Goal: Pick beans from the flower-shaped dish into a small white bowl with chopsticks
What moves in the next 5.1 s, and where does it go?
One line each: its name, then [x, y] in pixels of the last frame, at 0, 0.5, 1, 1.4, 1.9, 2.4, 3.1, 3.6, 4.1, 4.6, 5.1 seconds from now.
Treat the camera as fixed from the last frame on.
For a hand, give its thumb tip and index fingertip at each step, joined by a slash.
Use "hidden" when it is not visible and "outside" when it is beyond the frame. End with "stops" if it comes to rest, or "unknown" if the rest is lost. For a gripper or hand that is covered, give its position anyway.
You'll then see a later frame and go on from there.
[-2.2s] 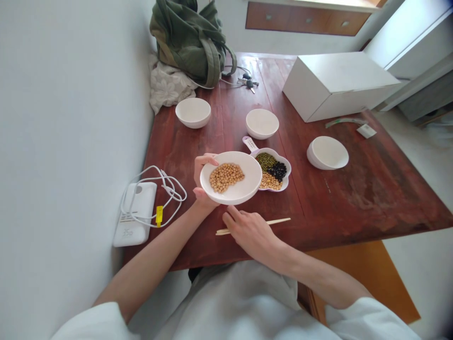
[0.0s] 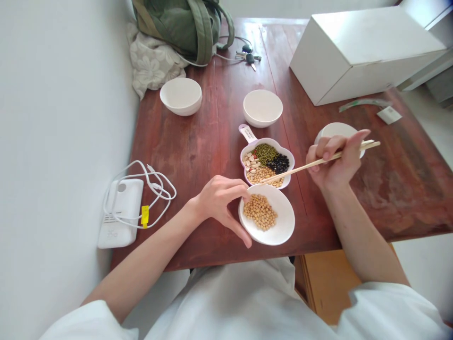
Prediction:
pair of wooden chopsticks: [316, 163] [327, 157] [325, 167] [310, 179] [310, 180] [313, 175] [330, 158] [344, 156] [341, 160] [339, 159] [337, 160]
right hand: [371, 128]/[327, 161] [370, 127]/[331, 162] [371, 135]/[325, 169] [333, 161]/[303, 180] [319, 165]/[297, 182] [349, 146]/[307, 178] [394, 122]/[332, 160] [400, 127]/[334, 160] [347, 148]/[317, 160] [336, 148]/[322, 167] [331, 147]/[316, 166]

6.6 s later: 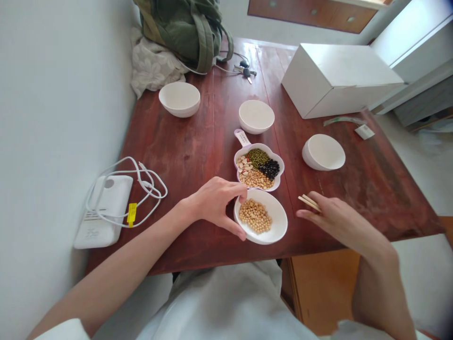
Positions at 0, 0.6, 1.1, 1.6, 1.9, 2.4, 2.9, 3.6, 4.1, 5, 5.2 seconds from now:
pair of wooden chopsticks: [311, 203] [315, 213] [314, 205] [314, 200] [325, 205] [343, 188] [315, 160] [320, 161] [314, 163] [322, 162] [323, 160]
right hand: [301, 213]/[316, 213] [306, 216]/[309, 221] [310, 211]/[314, 216] [312, 209]/[311, 210] [298, 212]/[301, 213] [401, 140]/[341, 184] [334, 132]/[315, 165] [335, 142]/[312, 165] [323, 147]/[306, 167] [348, 130]/[323, 163] [350, 135]/[322, 164]

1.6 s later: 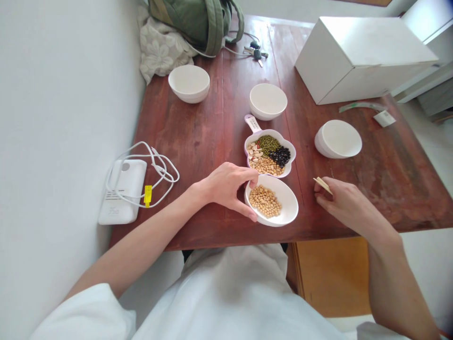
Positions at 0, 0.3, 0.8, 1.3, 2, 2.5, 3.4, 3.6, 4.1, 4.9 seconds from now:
pair of wooden chopsticks: [324, 186] [338, 188] [363, 165] [330, 143] [336, 143] [329, 146] [337, 145] [339, 143] [334, 145] [320, 150]
right hand: [321, 195]/[321, 196] [310, 196]/[313, 197] [439, 107]/[361, 162] [355, 110]/[330, 148] [355, 121]/[327, 149] [341, 128]/[319, 151] [370, 109]/[338, 146] [372, 113]/[337, 147] [349, 122]/[325, 152] [340, 124]/[317, 153]

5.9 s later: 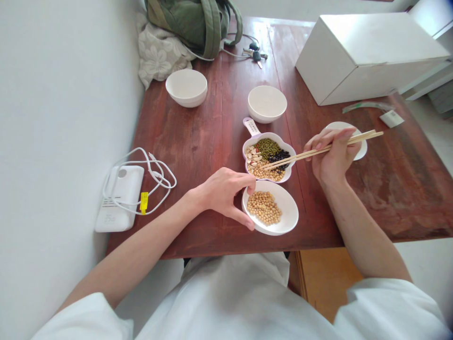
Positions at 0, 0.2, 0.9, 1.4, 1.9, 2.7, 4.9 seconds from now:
pair of wooden chopsticks: [322, 150] [323, 149] [311, 153] [310, 156] [310, 166] [309, 169] [317, 161]
right hand: [355, 125]/[320, 152] [352, 123]/[321, 151] [333, 125]/[311, 153] [339, 120]/[317, 151] [339, 125]/[317, 157] [333, 133]/[308, 163] [301, 153]/[289, 173]

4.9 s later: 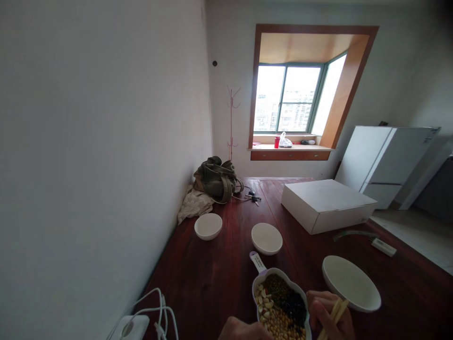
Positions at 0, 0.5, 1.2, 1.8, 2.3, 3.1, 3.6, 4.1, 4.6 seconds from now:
pair of wooden chopsticks: [337, 315] [327, 330] outside outside outside outside [339, 338] [338, 306] [335, 307]
right hand: [316, 304]/[317, 334] [314, 307]/[317, 334] [315, 308]/[298, 288] outside/[298, 298] [320, 334]/[299, 306] [325, 318]/outside [335, 292]/outside [353, 272]/[346, 310] [345, 274]/[333, 311]

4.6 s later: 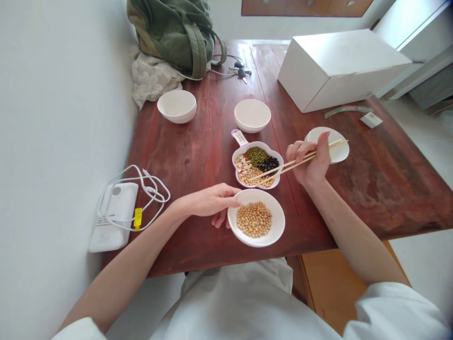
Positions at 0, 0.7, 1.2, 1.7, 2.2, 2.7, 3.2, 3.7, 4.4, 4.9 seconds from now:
pair of wooden chopsticks: [299, 161] [290, 163] [289, 164] [288, 165] [285, 167] [284, 166] [293, 161] [288, 166] [292, 163] [289, 165]
left hand: [244, 206]/[251, 206] [248, 203]/[248, 209] [248, 199]/[247, 206] [247, 195]/[247, 202] [246, 194]/[247, 199] [245, 194]/[241, 198] [245, 194]/[239, 197] stops
right hand: [327, 130]/[295, 164] [321, 132]/[293, 163] [313, 133]/[293, 165] [304, 137]/[288, 167] [296, 142]/[283, 169] [300, 141]/[284, 167] [314, 137]/[291, 165] [302, 146]/[283, 168] [317, 138]/[293, 166] [302, 143]/[285, 169]

